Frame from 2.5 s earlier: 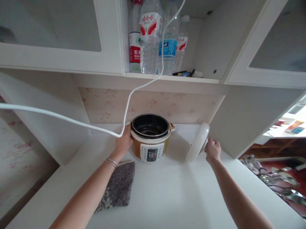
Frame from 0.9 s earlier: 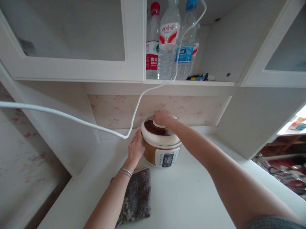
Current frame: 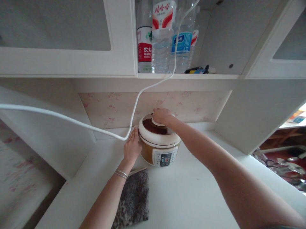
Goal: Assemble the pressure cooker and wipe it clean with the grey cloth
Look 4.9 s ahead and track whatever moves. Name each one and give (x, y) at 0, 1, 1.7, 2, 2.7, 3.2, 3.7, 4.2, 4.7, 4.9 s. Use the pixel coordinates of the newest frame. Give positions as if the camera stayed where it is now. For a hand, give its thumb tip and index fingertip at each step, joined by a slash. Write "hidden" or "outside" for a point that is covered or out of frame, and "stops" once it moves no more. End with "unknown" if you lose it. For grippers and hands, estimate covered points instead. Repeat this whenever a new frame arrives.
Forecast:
grey patterned cloth: (133, 198) (133, 198) (133, 198) (133, 198) (133, 198) (133, 198) (133, 198) (127, 190) (149, 106) (160, 110)
left hand: (136, 142)/(137, 129) (136, 141)/(137, 128) (136, 142)/(137, 128) (136, 142)/(137, 128) (136, 141)/(137, 128) (135, 141)/(136, 127) (136, 149)/(137, 134) (120, 203)/(129, 186) (151, 114)/(148, 107) (159, 113)/(155, 110)

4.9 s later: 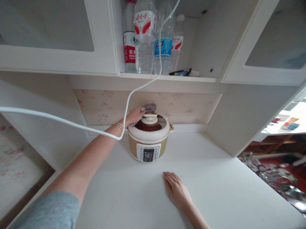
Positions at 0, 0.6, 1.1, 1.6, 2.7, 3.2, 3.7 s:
grey patterned cloth: (148, 109) (154, 125) (164, 124) (142, 123) (155, 120) (145, 121) (131, 122)
left hand: (146, 111)/(143, 108) (162, 140)/(163, 130) (170, 134)/(174, 128) (129, 134)/(137, 127) (127, 127)/(128, 123) (129, 127)/(129, 123) unknown
right hand: (167, 180)/(162, 176) (167, 180)/(162, 176) (168, 178)/(163, 175) (135, 128)/(135, 122) (157, 113)/(158, 118) unknown

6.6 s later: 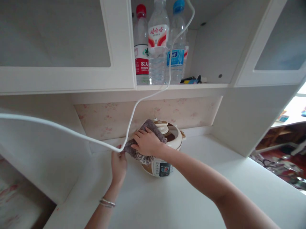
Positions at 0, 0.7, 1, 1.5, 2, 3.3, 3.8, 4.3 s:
white and brown cooker lid: (165, 134) (165, 134) (165, 134) (165, 134) (165, 134) hidden (194, 131) (211, 130)
gold pressure cooker body: (160, 164) (160, 164) (160, 164) (160, 164) (160, 164) hidden (187, 154) (206, 149)
grey patterned cloth: (145, 142) (168, 142) (172, 138) (172, 157) (185, 207) (239, 197) stops
left hand: (124, 153)/(122, 148) (188, 149)/(185, 135) (190, 141)/(188, 131) (183, 165)/(187, 153) (184, 205)/(180, 188) unknown
right hand: (132, 146)/(135, 139) (197, 163)/(193, 162) (198, 190)/(194, 190) (202, 189)/(197, 173) (197, 191)/(196, 195) outside/(229, 224) unknown

